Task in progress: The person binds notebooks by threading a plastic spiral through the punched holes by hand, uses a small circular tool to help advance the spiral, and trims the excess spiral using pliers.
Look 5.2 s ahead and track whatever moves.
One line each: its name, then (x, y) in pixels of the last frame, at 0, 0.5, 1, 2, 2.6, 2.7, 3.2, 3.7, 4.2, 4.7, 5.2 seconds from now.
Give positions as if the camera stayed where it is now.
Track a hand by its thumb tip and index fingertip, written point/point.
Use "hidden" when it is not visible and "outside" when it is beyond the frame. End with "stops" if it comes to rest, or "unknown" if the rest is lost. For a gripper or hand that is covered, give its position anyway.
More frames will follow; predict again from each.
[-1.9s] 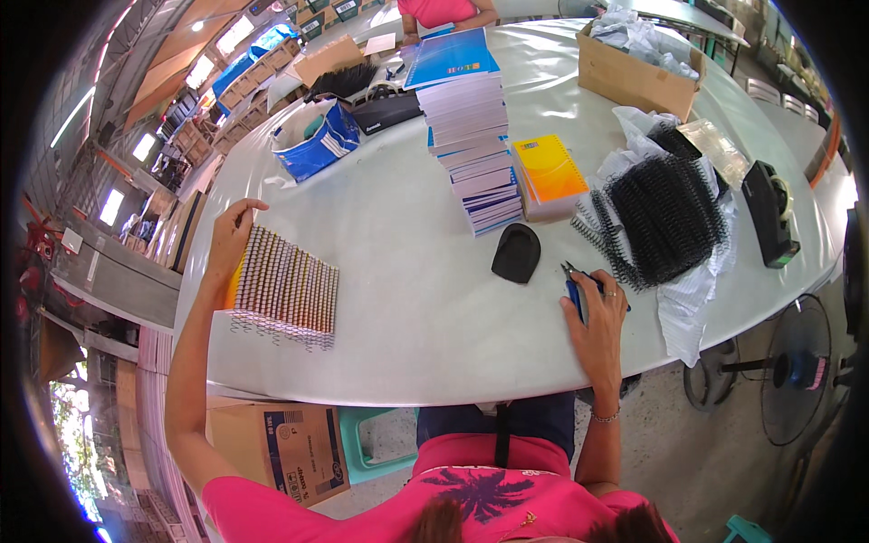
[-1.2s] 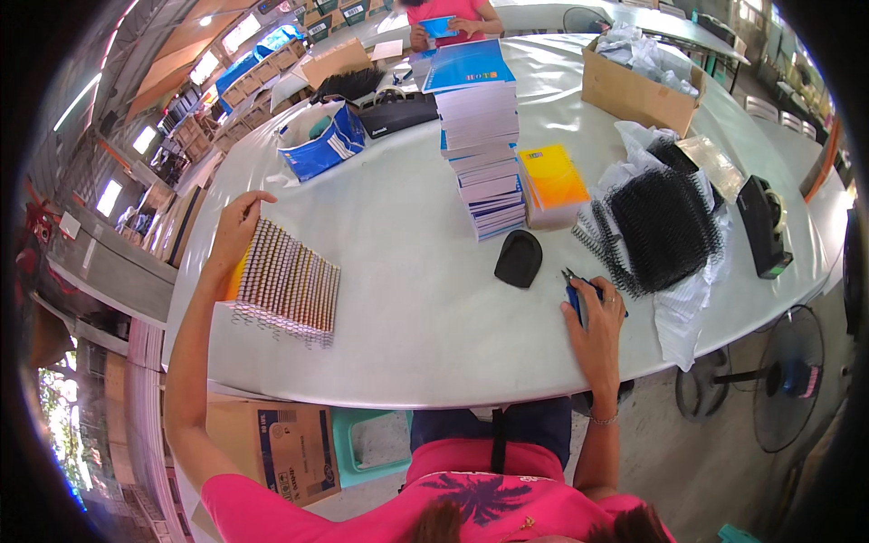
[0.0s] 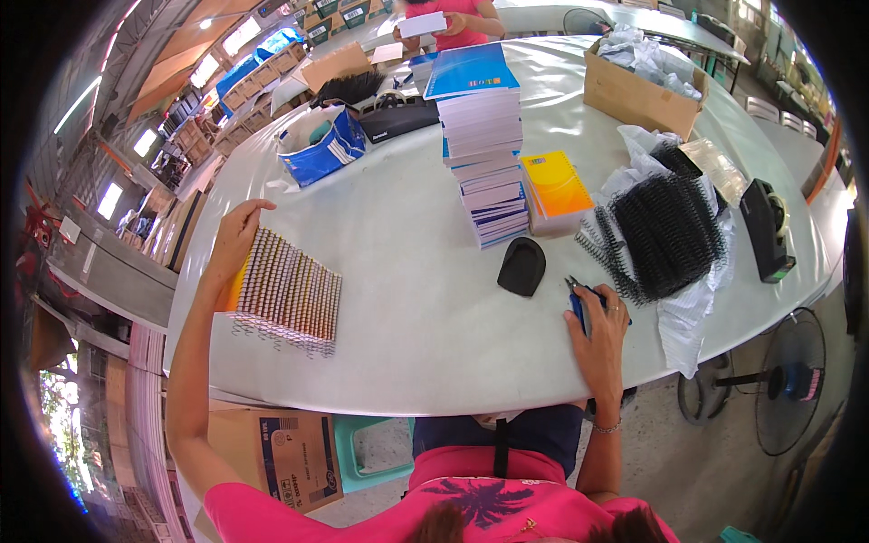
yellow-orange notebook: (555, 183) (555, 183) (555, 183) (555, 183) (564, 187) (567, 185) (566, 182) (489, 286) (482, 323) stops
left hand: (255, 211)/(268, 208) (259, 203)/(269, 200) (355, 285)/(364, 252) (517, 296)/(511, 272) (515, 306)/(512, 282) (515, 307)/(514, 281) (516, 312)/(522, 292) (478, 305)/(480, 281) (484, 329)/(498, 305) (520, 338)/(499, 319) (535, 332)/(501, 320)
right hand: (570, 318)/(581, 292) (570, 318)/(582, 292) (574, 318)/(583, 293) (581, 181)/(586, 166) (579, 184)/(588, 185) (577, 184)/(586, 186) (583, 188)/(593, 185) (538, 300)/(538, 278) (520, 328)/(516, 305) (524, 340)/(523, 308) (696, 236)/(707, 217)

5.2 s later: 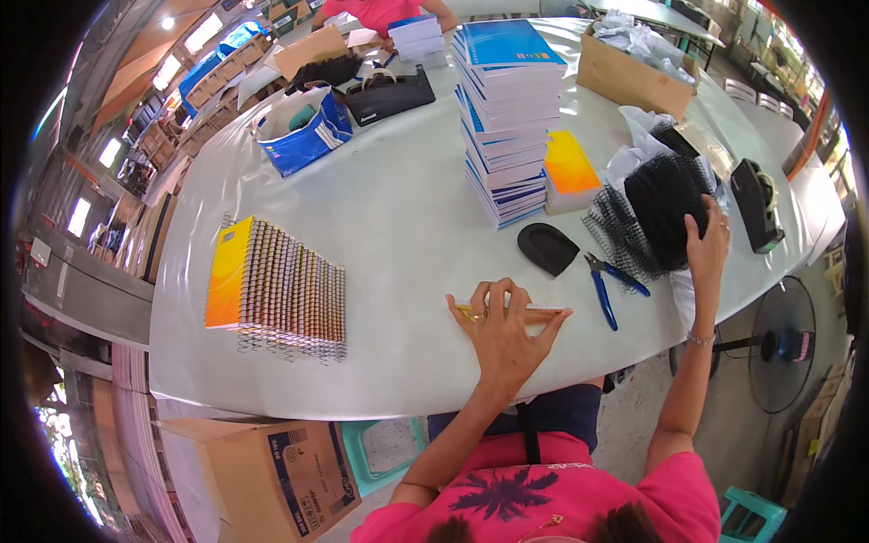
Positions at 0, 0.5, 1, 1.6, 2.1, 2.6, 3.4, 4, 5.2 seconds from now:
yellow-orange notebook: (511, 314) (508, 316) (509, 317) (511, 315) (507, 318) (507, 312) (505, 309) (481, 316) (487, 312)
black plastic spiral coil: hidden hidden hidden hidden (672, 214) (642, 297) (576, 298) (581, 305) (583, 295)
left hand: (559, 312)/(525, 302) (555, 313)/(524, 310) (555, 315)/(525, 311) (559, 317)/(530, 308) (552, 319)/(538, 305) (552, 317)/(536, 306) (545, 315)/(529, 302) (528, 318)/(507, 307) (514, 312)/(495, 291)
right hand: (697, 212)/(706, 195) (691, 218)/(694, 209) (689, 221)/(696, 212) (706, 214)/(708, 212) (697, 223)/(700, 206) (634, 264)/(625, 244) (567, 307)/(558, 294) (559, 307)/(547, 296) (550, 304)/(546, 297)

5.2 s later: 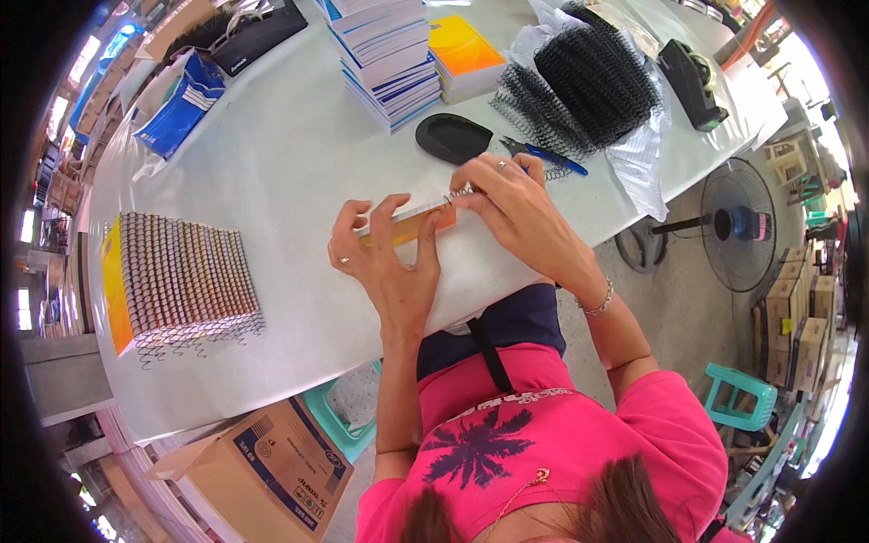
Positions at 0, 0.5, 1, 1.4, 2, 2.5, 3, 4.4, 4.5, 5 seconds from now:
black rounded pad tool: (454, 138) (454, 138) (440, 145) (437, 228) (426, 193) (409, 264) (383, 239) (372, 204) stops
blue-handled pliers: (538, 155) (538, 155) (538, 155) (538, 155) (538, 155) (538, 155) (538, 155) (554, 150) (559, 142) (401, 270)
yellow-orange notebook: (399, 228) (391, 233) (363, 245) (363, 246) (367, 251) (369, 251) (376, 250) (408, 229) (406, 227) (415, 223)
black plastic spiral coil: (509, 183) (485, 203) (465, 233) (465, 248) (443, 259) (462, 269) (416, 251) (405, 206) stops
left hand: (430, 220)/(401, 200) (422, 223)/(358, 219) (392, 243)/(331, 228) (397, 244)/(334, 226) (403, 257)/(340, 232) (408, 254)/(328, 220) (404, 256)/(337, 218) (368, 245)/(363, 237) (370, 247)/(363, 242) (377, 250)/(370, 232)
right hand: (470, 201)/(463, 194) (462, 179)/(452, 159) (450, 184)/(451, 145) (483, 238)/(446, 231) (441, 225)/(433, 194) (443, 274)/(416, 250) (420, 260)/(388, 234) (558, 170)/(560, 160) (571, 157)/(557, 152) (434, 299)/(425, 248)

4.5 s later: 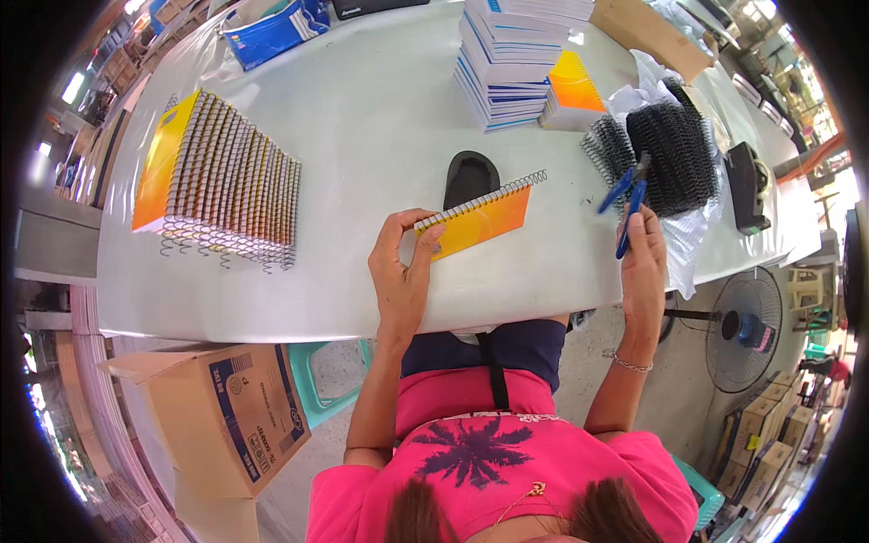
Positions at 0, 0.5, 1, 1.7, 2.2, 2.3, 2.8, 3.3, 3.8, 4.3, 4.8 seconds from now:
black rounded pad tool: (471, 181) (471, 181) (471, 181) (471, 181) (471, 181) (471, 181) (471, 181) (471, 181) (471, 181) (463, 180) (435, 106)
blue-handled pliers: (630, 198) (475, 255) (458, 275) (547, 184) (543, 182) (544, 183) (550, 180) (557, 182) (557, 183) (563, 188) (560, 190)
yellow-orange notebook: (477, 221) (485, 221) (483, 221) (139, 134) (163, 159) stops
black plastic spiral coil: (482, 200) (485, 198) (483, 194) (97, 137) (139, 152) (142, 150) (140, 159) stops
left hand: (435, 227)/(428, 220) (439, 233)/(437, 214) (437, 240)/(437, 218) (105, 187)/(101, 179) (128, 203)/(134, 206) (132, 202)/(142, 205) (144, 151)/(123, 156) (219, 133)/(167, 102) (306, 142)/(270, 56) (466, 213)/(460, 157) (448, 132)/(430, 93)
right hand: (633, 216)/(622, 207) (479, 296)/(492, 246) (478, 304)/(467, 261) (546, 206)/(555, 175) (542, 210)/(552, 179) (543, 209)/(553, 177) (549, 206)/(561, 175) (544, 208)/(558, 182) (541, 210)/(555, 183) (558, 199)/(567, 176) (555, 148)/(556, 130)

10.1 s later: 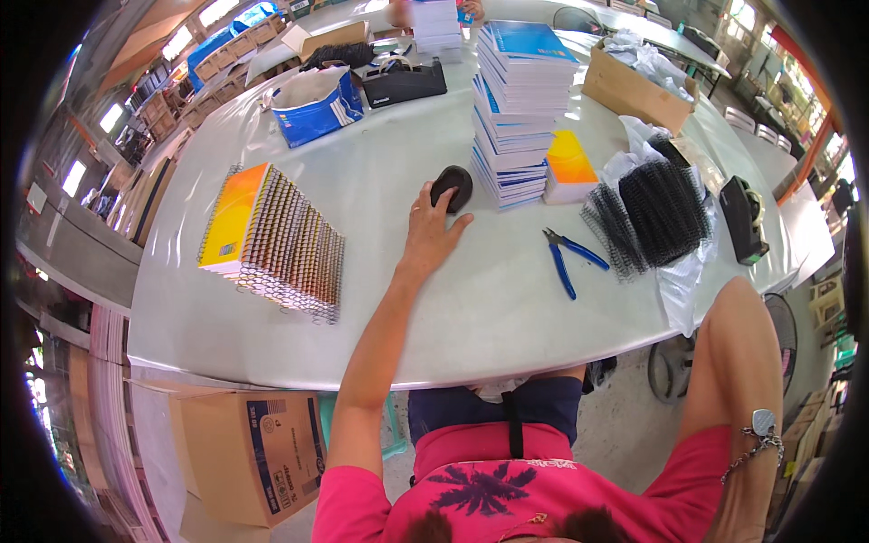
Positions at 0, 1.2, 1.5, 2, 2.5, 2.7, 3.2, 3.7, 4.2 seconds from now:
yellow-orange notebook: (569, 159) (570, 157) (566, 158) (580, 184) (506, 287) (504, 294) (494, 293) (467, 290) (460, 288)
black plastic spiral coil: hidden hidden hidden hidden hidden hidden (684, 205) (597, 291) (569, 276)
left hand: (469, 218)/(451, 189) (471, 209)/(457, 176) (452, 203)/(444, 174) (498, 234)/(505, 194) (491, 291)/(524, 267) (490, 298)/(518, 278) (546, 304)/(516, 281) (519, 290)/(487, 277) (508, 292)/(482, 278)

